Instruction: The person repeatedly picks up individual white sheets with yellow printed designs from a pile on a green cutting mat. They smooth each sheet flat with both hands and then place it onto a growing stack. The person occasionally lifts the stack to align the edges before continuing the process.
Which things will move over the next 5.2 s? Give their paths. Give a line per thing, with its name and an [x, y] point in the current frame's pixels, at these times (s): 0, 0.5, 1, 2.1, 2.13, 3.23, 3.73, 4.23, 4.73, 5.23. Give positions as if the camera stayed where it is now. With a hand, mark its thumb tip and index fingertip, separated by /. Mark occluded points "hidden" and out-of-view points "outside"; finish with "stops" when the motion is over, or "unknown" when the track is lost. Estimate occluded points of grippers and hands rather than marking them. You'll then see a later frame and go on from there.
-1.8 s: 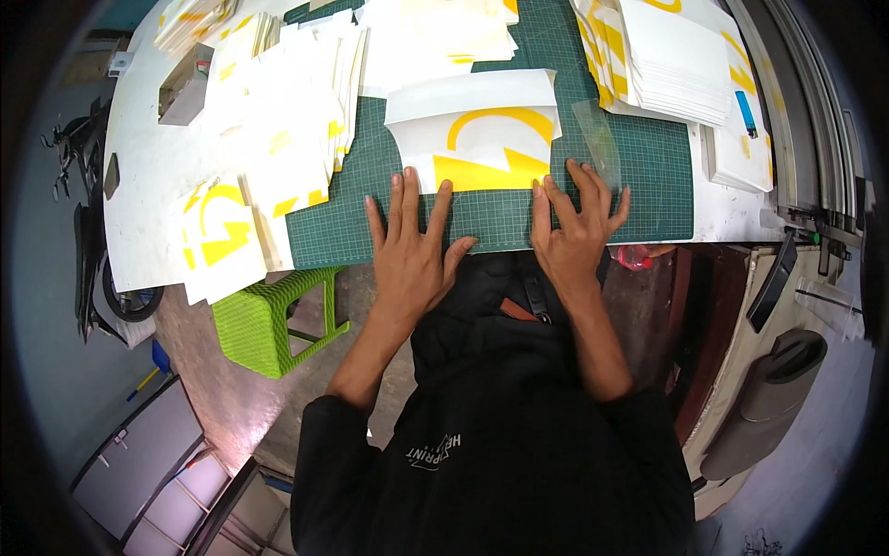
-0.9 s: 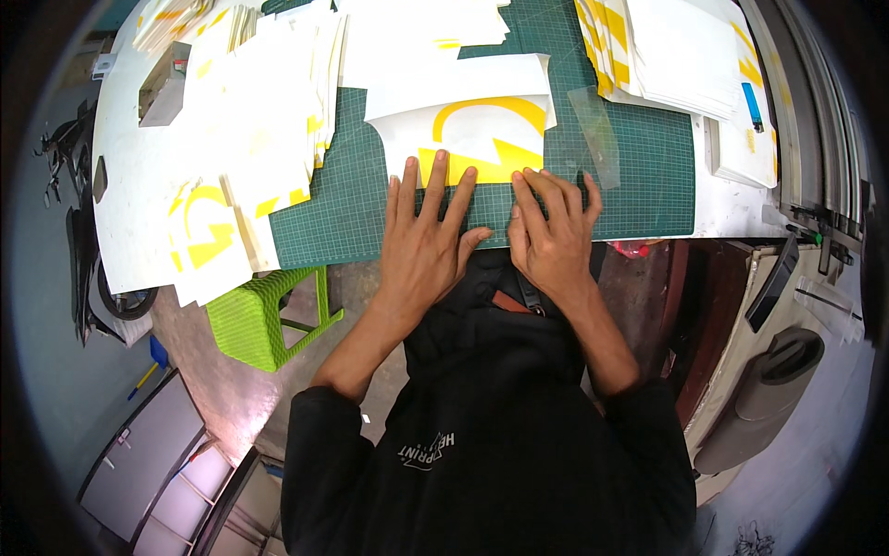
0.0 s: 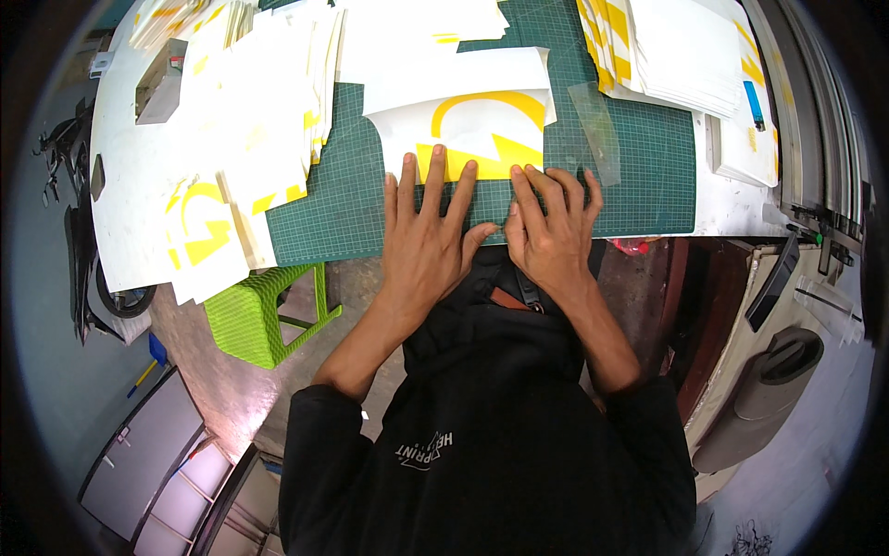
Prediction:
white paper bag sheet with yellow print: [463, 117] [462, 117] [463, 116] [463, 121] [463, 121] [474, 166] [478, 162] [478, 160] [478, 153] [481, 152]
right hand: [516, 210]/[517, 172] [517, 210]/[516, 172] [515, 212]/[515, 179] [424, 180]/[450, 152] [445, 178]/[474, 152] [561, 110]/[565, 66] [498, 246]/[509, 181] [434, 218]/[459, 140] [448, 119]/[464, 67] [454, 122]/[465, 69]

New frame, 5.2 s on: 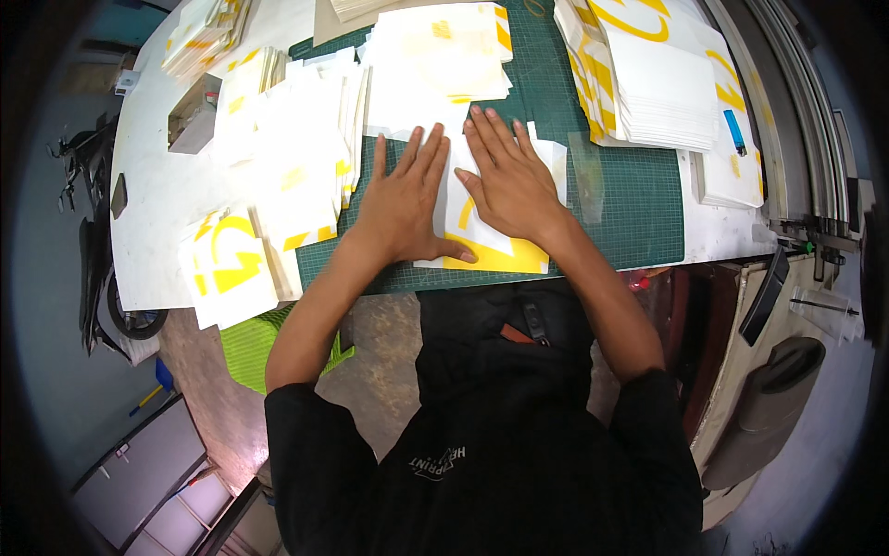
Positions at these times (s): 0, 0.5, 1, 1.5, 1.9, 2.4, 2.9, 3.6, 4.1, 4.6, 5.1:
white paper bag sheet with yellow print: [489, 200] [493, 202] [493, 208] [487, 200] [478, 197] [470, 194] [479, 185] [482, 197] stops
left hand: [465, 256]/[441, 142] [459, 260]/[437, 133] [465, 253]/[425, 132] [434, 229]/[401, 199] [427, 228]/[394, 188] [407, 217]/[380, 180] [441, 223]/[394, 180] [463, 264]/[467, 228] [466, 276]/[463, 238] [467, 277]/[462, 236] [460, 276]/[446, 232]
right hand: [466, 174]/[474, 125] [471, 231]/[483, 179] [551, 236]/[580, 203] [540, 235]/[558, 212] [552, 237]/[574, 203] [538, 237]/[569, 188] [530, 214]/[544, 182] [517, 258]/[509, 239] [515, 265]/[511, 247] stops

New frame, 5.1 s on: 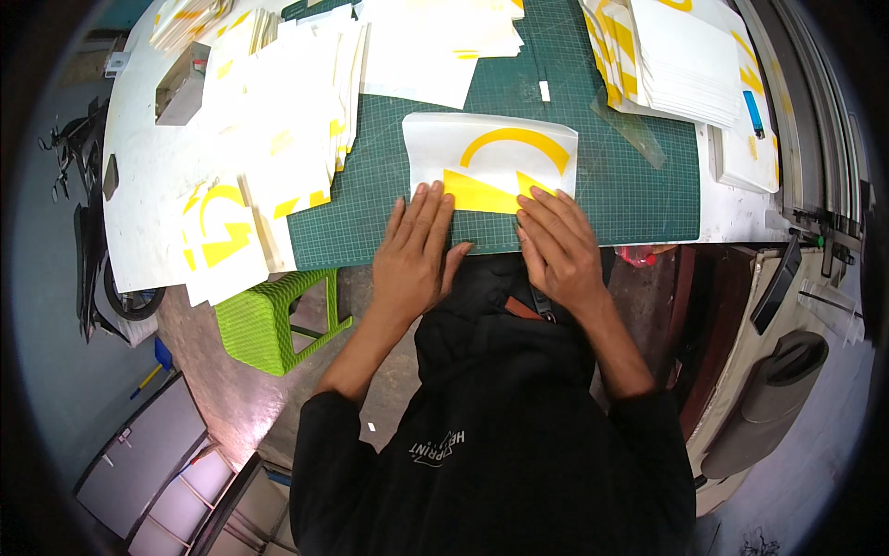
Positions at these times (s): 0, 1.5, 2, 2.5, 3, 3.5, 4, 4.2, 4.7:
left hand: [465, 244]/[451, 196] [518, 252]/[483, 180] [540, 264]/[516, 190] [542, 265]/[522, 192] [532, 266]/[519, 200] [506, 248]/[496, 204] [473, 199]/[462, 130] [474, 196]/[446, 115] [477, 194]/[445, 115]
right hand: [529, 234]/[526, 215] [542, 234]/[540, 216] [538, 229]/[542, 204] [504, 132]/[500, 112] [509, 126]/[524, 115] [518, 173]/[513, 151] [520, 178]/[512, 152] [518, 179]/[511, 149] [556, 176]/[562, 138]

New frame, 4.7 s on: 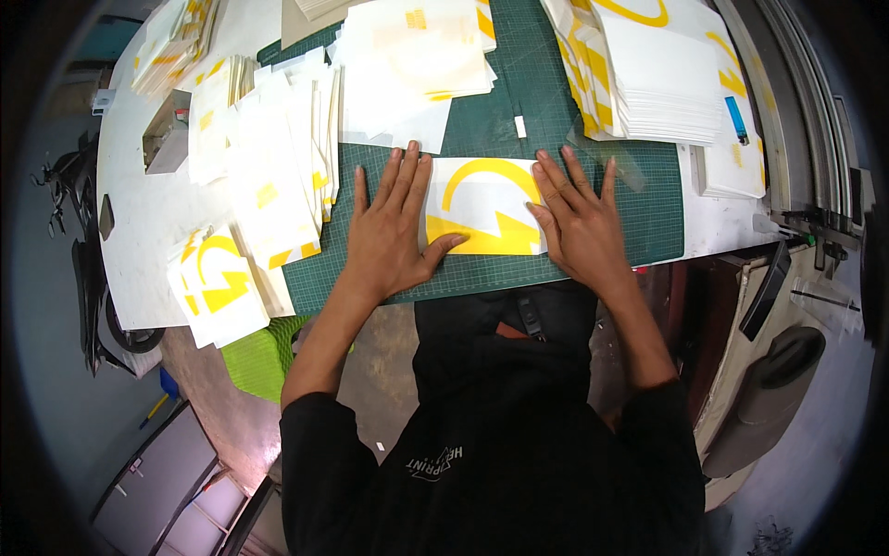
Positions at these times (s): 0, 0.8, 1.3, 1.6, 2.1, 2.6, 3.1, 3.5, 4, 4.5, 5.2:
white paper bag sheet with yellow print: [481, 206] [502, 219] [503, 213] [500, 213] [499, 211] [500, 212] [501, 216] [506, 205] [498, 205] [505, 204] [511, 193]
clear plastic strip: [620, 164] [604, 168] [621, 197] [565, 219] [538, 205] [465, 198] [626, 172] [603, 207] [479, 317] [612, 195] [623, 197]
left hand: [459, 234]/[422, 157] [455, 261]/[427, 208] [472, 281]/[422, 198] [470, 281]/[419, 197] [469, 280]/[414, 195] [464, 281]/[403, 197] [471, 271]/[412, 189] [503, 223]/[505, 185] [497, 191]/[501, 155] [512, 229]/[522, 175] [473, 219]/[493, 180]
right hand: [535, 209]/[539, 170] [598, 186]/[624, 176] [618, 210]/[640, 205] [567, 241]/[574, 235] [547, 214]/[550, 210] [477, 203]/[483, 204] [615, 185]/[620, 186] [600, 221]/[605, 215] [505, 322]/[498, 312] [614, 207]/[620, 194] [537, 235]/[543, 204]

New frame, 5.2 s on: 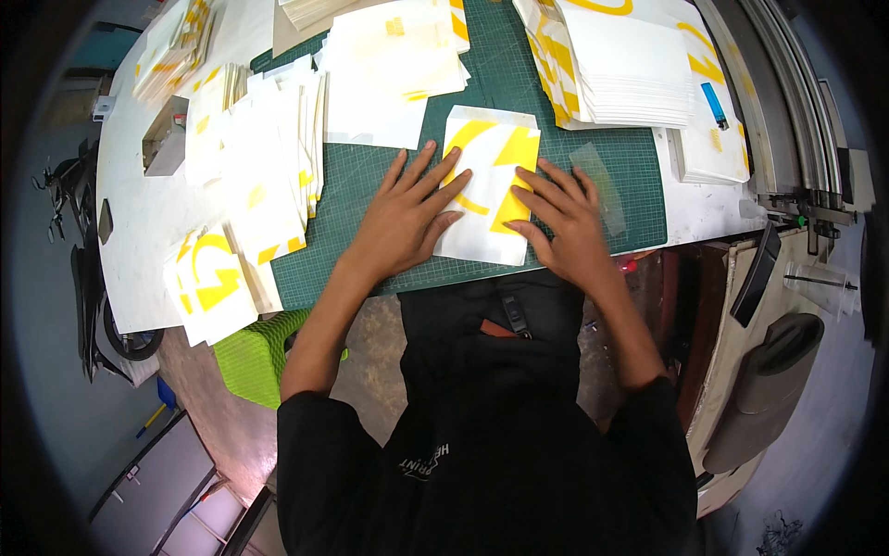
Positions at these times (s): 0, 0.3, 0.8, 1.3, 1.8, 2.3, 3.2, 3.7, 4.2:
white paper bag sheet with yellow print: [488, 185] [485, 185] [485, 185] [484, 185] [487, 185] [480, 197] [475, 199] stops
left hand: [452, 212]/[469, 173] [460, 228]/[469, 172] [468, 234]/[468, 168] unknown
right hand: [515, 226]/[519, 195] [523, 223]/[528, 191] [515, 235]/[510, 207] [527, 233]/[525, 208] [570, 219]/[579, 203] [514, 163]/[515, 137] [513, 241]/[514, 206] [514, 236]/[519, 192] [514, 223]/[523, 178]

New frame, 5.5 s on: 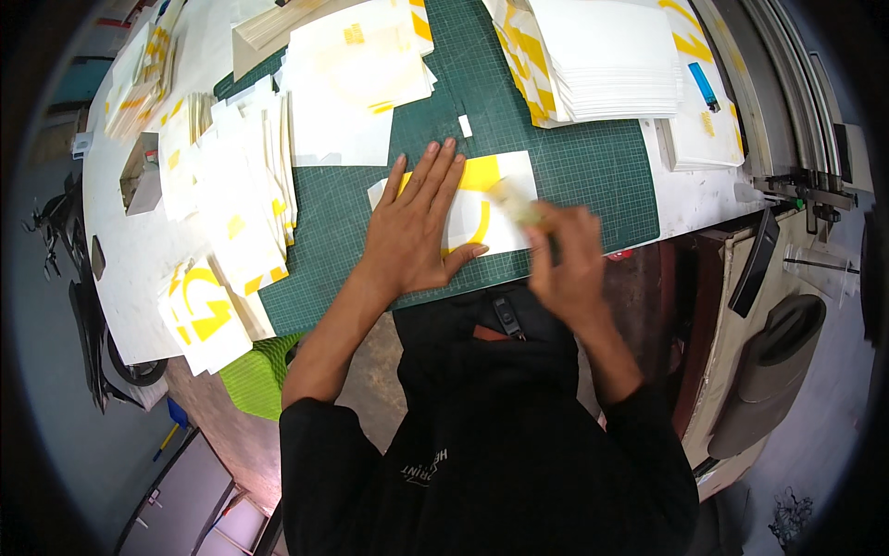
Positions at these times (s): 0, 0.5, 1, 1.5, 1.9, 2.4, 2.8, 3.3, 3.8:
white paper bag sheet with yellow print: [457, 208] [455, 209] [455, 213] [452, 213] [448, 215] [456, 213] [453, 211] [473, 297] [207, 318]
clear plastic strip: [518, 204] [499, 181] [448, 202] [427, 136] [371, 172] [544, 149] [556, 213] [601, 200] [601, 200]
left hand: [485, 245]/[455, 157] [488, 248]/[453, 157] [440, 253]/[403, 183] [441, 251]/[380, 180] [440, 251]/[356, 188] [437, 254]/[396, 190] [436, 254]/[396, 187] [440, 322]/[437, 289] [232, 244]/[213, 245]
right hand: [535, 223]/[544, 205] [517, 192]/[519, 172] [481, 207]/[477, 190] [450, 168]/[444, 152] [406, 176]/[406, 168] [526, 170]/[532, 158] [548, 226]/[559, 213] [577, 219]/[601, 196] [449, 209]/[449, 180]

